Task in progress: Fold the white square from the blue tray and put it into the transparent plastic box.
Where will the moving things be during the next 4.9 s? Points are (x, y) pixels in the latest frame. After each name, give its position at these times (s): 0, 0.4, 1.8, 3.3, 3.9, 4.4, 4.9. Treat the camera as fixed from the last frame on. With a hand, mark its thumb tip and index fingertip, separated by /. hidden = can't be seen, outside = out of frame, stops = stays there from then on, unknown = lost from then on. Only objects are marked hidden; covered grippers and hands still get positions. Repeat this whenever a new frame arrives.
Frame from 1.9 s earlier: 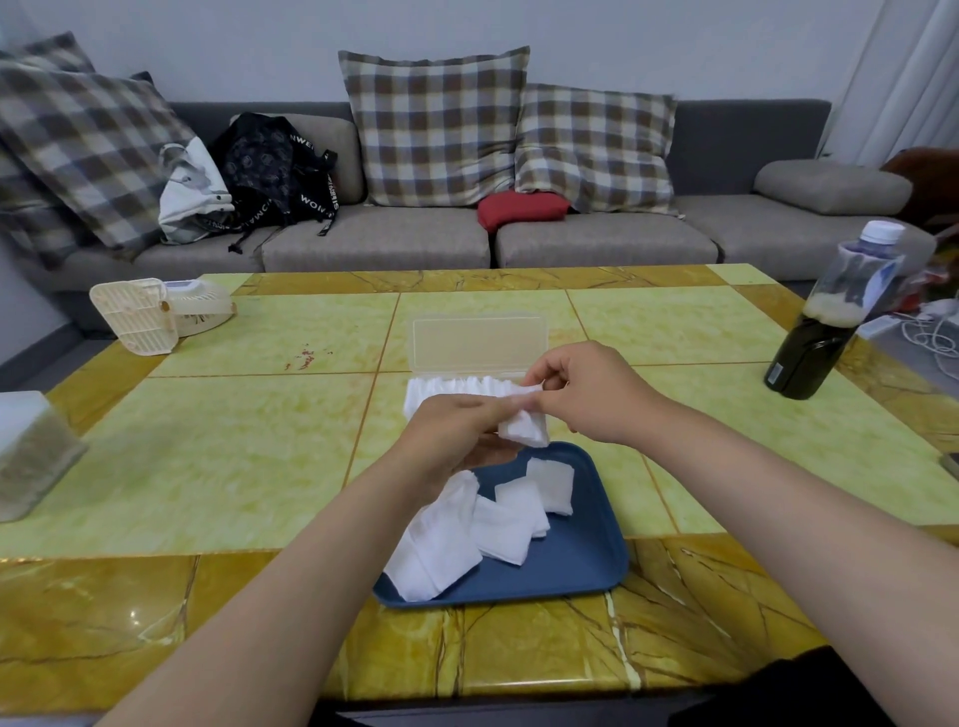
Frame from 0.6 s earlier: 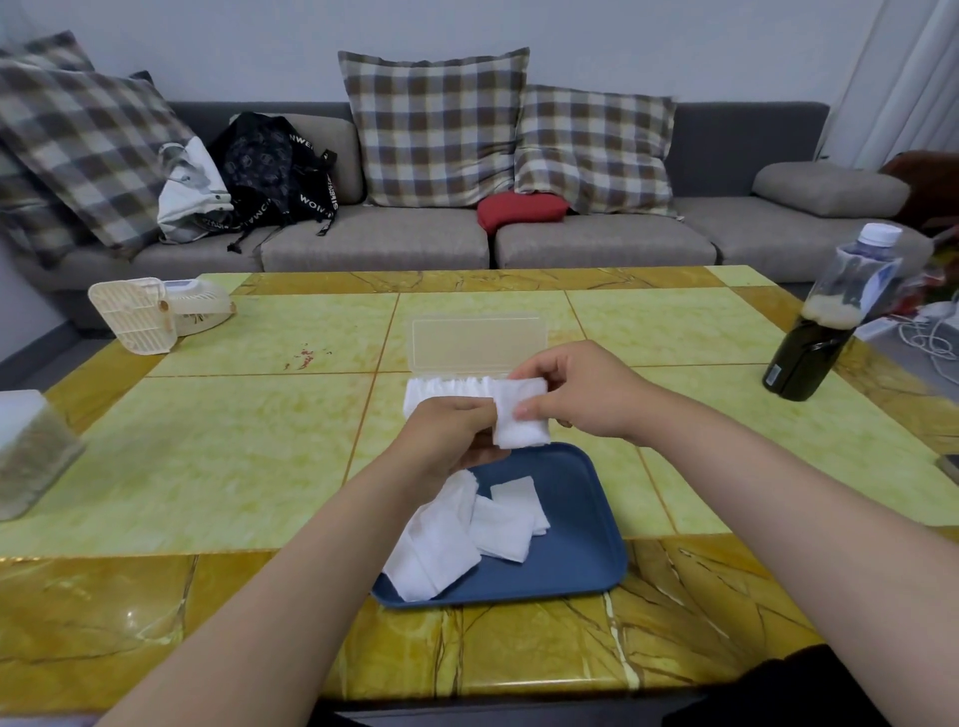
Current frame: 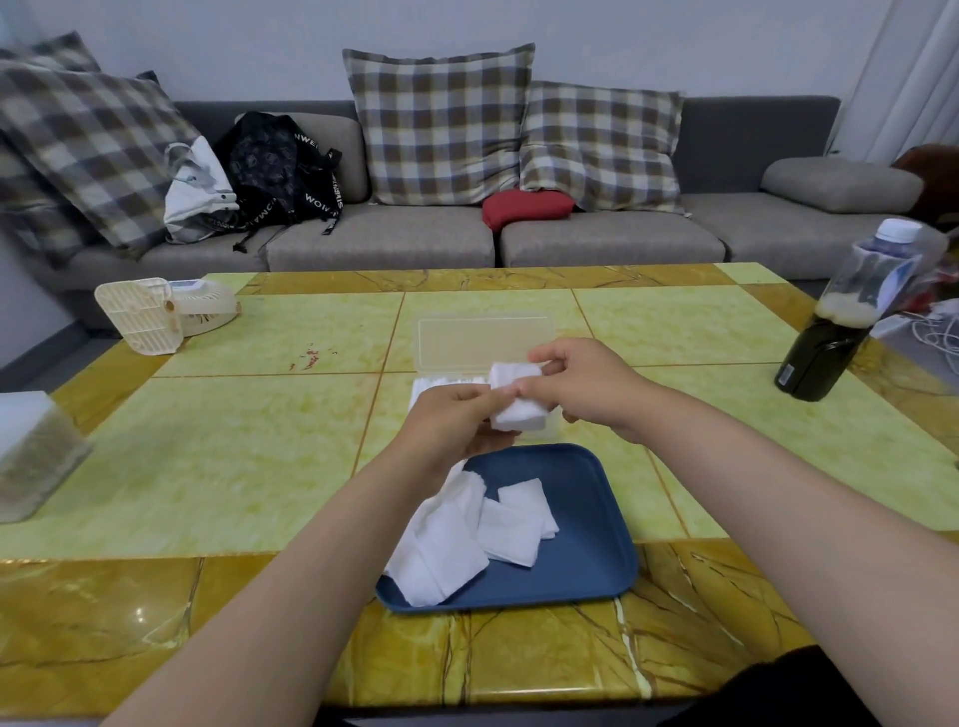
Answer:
stack of white cotton squares: (517, 399) (527, 355) (511, 408) hidden hidden hidden hidden
white cotton square: (517, 393) (528, 354) hidden hidden hidden hidden hidden
white cotton square: (509, 534) (509, 534) (509, 534) (521, 430) (491, 424) (513, 407) (517, 407)
white cotton square: (529, 505) (529, 505) (529, 505) (529, 505) (544, 511) (518, 403) (517, 407)
left hand: (511, 387)/(518, 403) (501, 354)/(501, 353) (505, 389)/(513, 388) (511, 427)/(506, 441) (483, 411)/(474, 432) (494, 395)/(506, 399) (502, 380)/(518, 404)
right hand: (510, 385)/(525, 366) (531, 352)/(530, 346) (527, 397)/(523, 411) (524, 422)/(524, 414) (524, 529)/(541, 494) (520, 397)/(526, 395) (508, 392)/(526, 378)

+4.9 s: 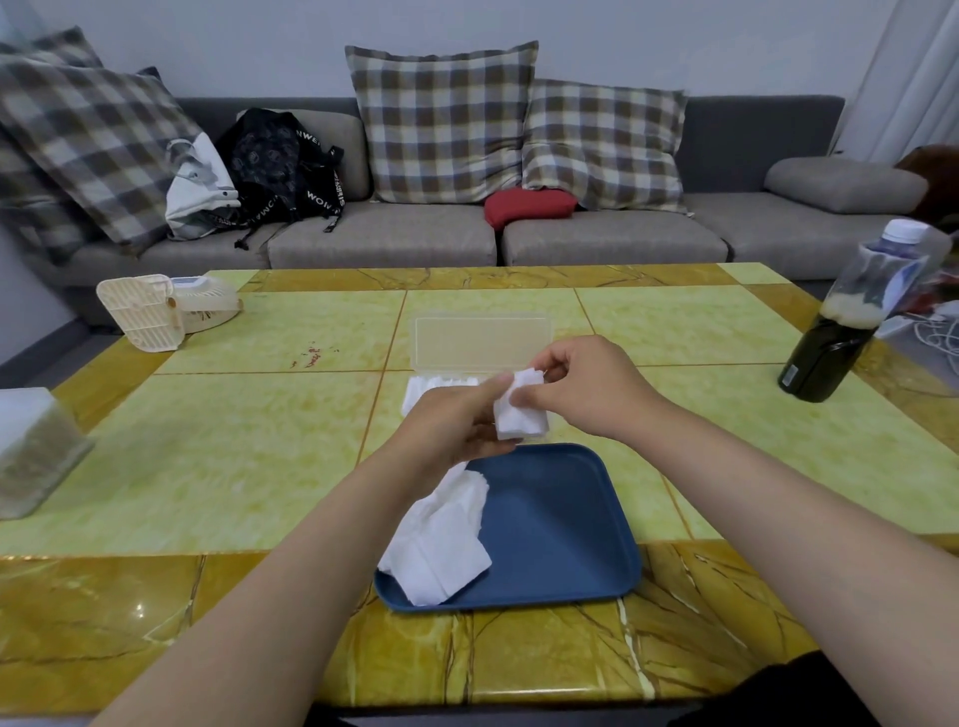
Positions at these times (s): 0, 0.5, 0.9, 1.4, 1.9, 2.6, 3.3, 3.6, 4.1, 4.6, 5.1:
white cotton square: (520, 406) (532, 347) (539, 359) (514, 385) (510, 405) hidden hidden hidden hidden hidden hidden
white cotton square: (520, 406) (533, 346) (538, 356) (509, 381) (504, 402) hidden hidden hidden hidden hidden hidden
white cotton square: hidden hidden hidden hidden hidden hidden (451, 553) (481, 533) (527, 535) stops
white cotton square: hidden hidden hidden hidden hidden hidden hidden (438, 565) (438, 565) (437, 560) (468, 543)
pile of white cotton squares: (439, 531) (439, 531) (439, 531) (439, 531) (439, 531) (439, 531) (420, 516) (463, 507) (505, 482) stops
left hand: (506, 380)/(521, 403) (500, 353)/(506, 365) (524, 389)/(520, 401) (496, 395)/(503, 394) (484, 389)/(498, 379) (509, 419)/(495, 368) (422, 471)/(435, 429) (467, 525)/(469, 461) (493, 446)/(507, 444) (428, 561)/(429, 504) (485, 450)/(470, 445)
right hand: (511, 391)/(529, 377) (539, 352)/(538, 349) (550, 363)/(553, 370) (524, 389)/(542, 379) (525, 392)/(531, 393) (513, 433)/(509, 372) (435, 545)/(422, 445) (489, 545)/(474, 478) (557, 448)/(536, 451) (444, 542)/(430, 493) (502, 434)/(522, 444)

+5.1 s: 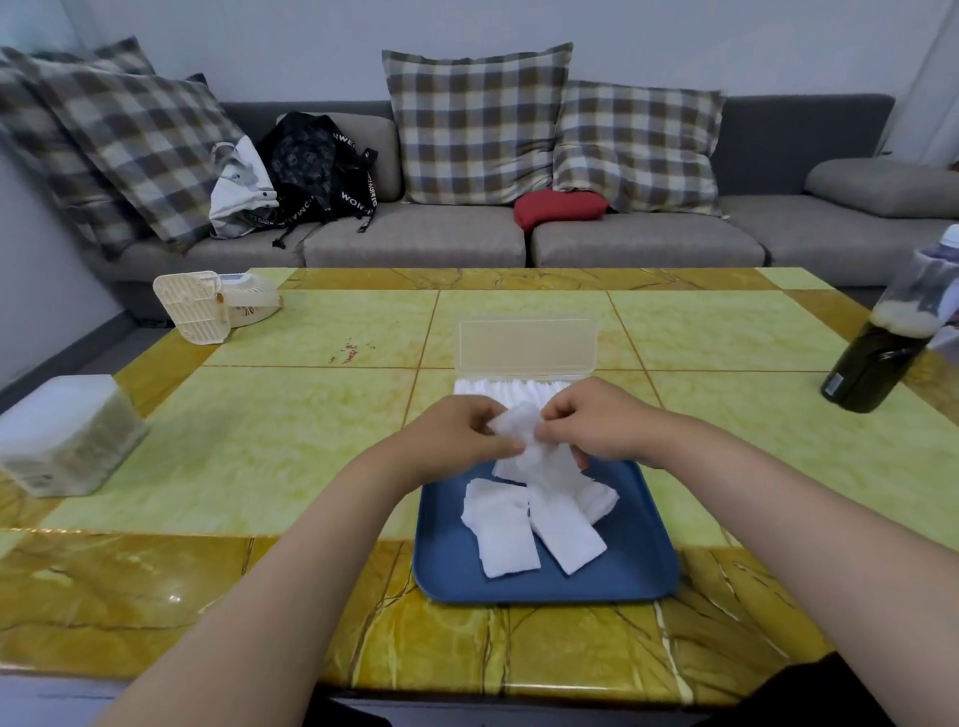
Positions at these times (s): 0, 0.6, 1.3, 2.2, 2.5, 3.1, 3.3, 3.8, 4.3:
white cotton square: (518, 429) (529, 413) (530, 392) (531, 426) (531, 424) (507, 436) (497, 433) (527, 427) (524, 423)
white cotton square: (568, 534) (568, 534) (568, 534) (568, 534) (568, 534) (570, 540) (570, 541) (533, 423) (524, 422)
left hand: (522, 448)/(507, 443) (509, 399)/(517, 418) (493, 395)/(503, 411) (515, 399)/(530, 415) (525, 385)/(533, 416) (494, 420)/(500, 428) (484, 418)/(490, 423) (517, 408)/(532, 414) (518, 390)/(531, 418)
right hand: (539, 433)/(559, 444) (537, 407)/(540, 407) (551, 373)/(552, 377) (532, 413)/(542, 414) (531, 412)/(540, 398) (553, 535)/(562, 498) (556, 532)/(560, 507) (530, 412)/(540, 402) (515, 412)/(532, 401)

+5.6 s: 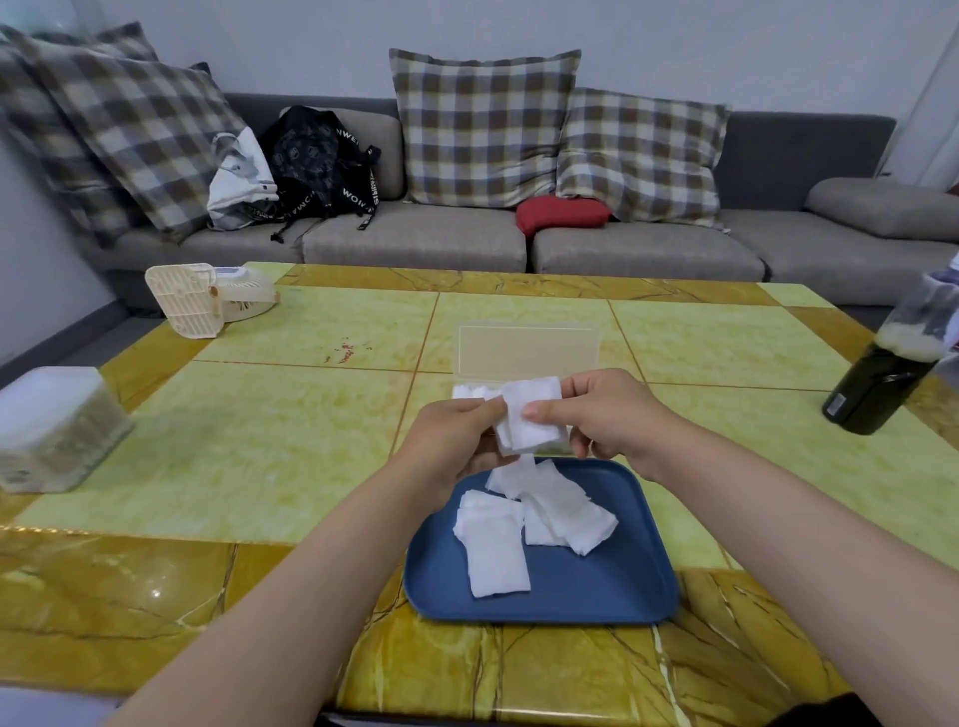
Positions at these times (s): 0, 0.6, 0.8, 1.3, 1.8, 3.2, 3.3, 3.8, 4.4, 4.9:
white cotton square: (529, 414) (529, 415) (529, 410) (528, 417) (529, 408) (587, 374) (582, 378) hidden hidden hidden
white cotton square: (529, 414) (529, 415) (529, 410) (528, 417) (529, 408) (588, 374) (582, 378) hidden hidden hidden
left hand: (503, 402)/(516, 413) (508, 411)/(523, 422) (499, 409)/(515, 416) (511, 413)/(530, 419) (519, 407)/(532, 410) (551, 411)/(538, 398) (536, 411)/(521, 397) (553, 413)/(529, 394) (551, 405)/(551, 392) (570, 443)/(563, 390)
right hand: (523, 411)/(536, 413) (529, 401)/(539, 411) (549, 394)/(549, 401) (531, 397)/(535, 405) (525, 393)/(538, 391) (597, 373)/(606, 391) (590, 378)/(604, 393) (583, 395)/(581, 398) (559, 406)/(573, 419) (594, 394)/(582, 393)

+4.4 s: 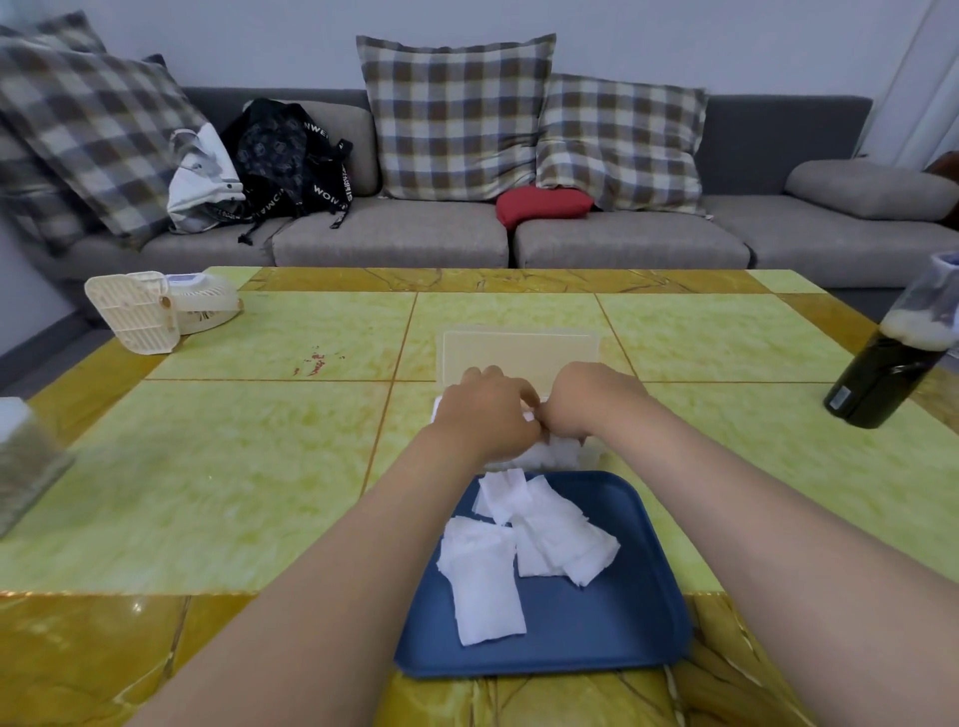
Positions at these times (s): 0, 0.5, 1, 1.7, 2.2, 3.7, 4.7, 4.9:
white cotton square: (485, 595) (485, 595) (485, 595) (501, 555) (523, 463) (526, 468) (509, 440) (503, 430)
left hand: (540, 416)/(540, 400) (563, 458)/(553, 398) (510, 434)/(522, 410) (495, 517)/(495, 491) (504, 438)/(508, 454) (506, 464)/(518, 471) (506, 420)/(508, 427) (501, 462)/(496, 426)
right hand: (549, 415)/(565, 429) (587, 402)/(573, 399) (562, 427)/(529, 413) (496, 552)/(504, 516) (527, 466)/(536, 449) (546, 461)/(535, 454) (518, 447)/(519, 442) (519, 443)/(519, 432)

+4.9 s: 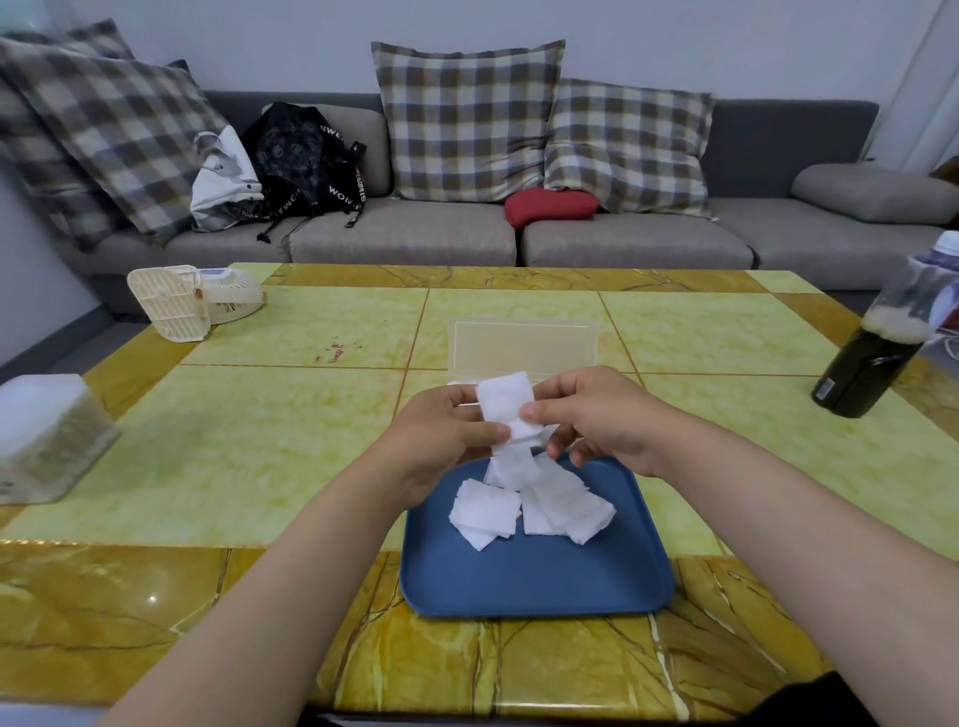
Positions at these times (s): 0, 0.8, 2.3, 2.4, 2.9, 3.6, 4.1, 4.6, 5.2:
white cotton square: (509, 408) (480, 427) (523, 413) (525, 409) (519, 421) (527, 405) (516, 405) (527, 403) (516, 396)
left hand: (507, 436)/(503, 405) (474, 405)/(481, 418) (517, 416)/(531, 424) (523, 434)/(535, 424) (509, 434)/(527, 425) (515, 398)/(520, 397) (509, 399)/(502, 406) (513, 399)/(532, 404) (486, 396)/(504, 404)
right hand: (523, 419)/(524, 410) (524, 478)/(500, 453) (516, 434)/(513, 411) (517, 433)/(515, 411) (529, 420)/(511, 412) (552, 398)/(545, 383) (530, 362)/(522, 379) (529, 382)/(528, 366) (545, 365)/(552, 368)

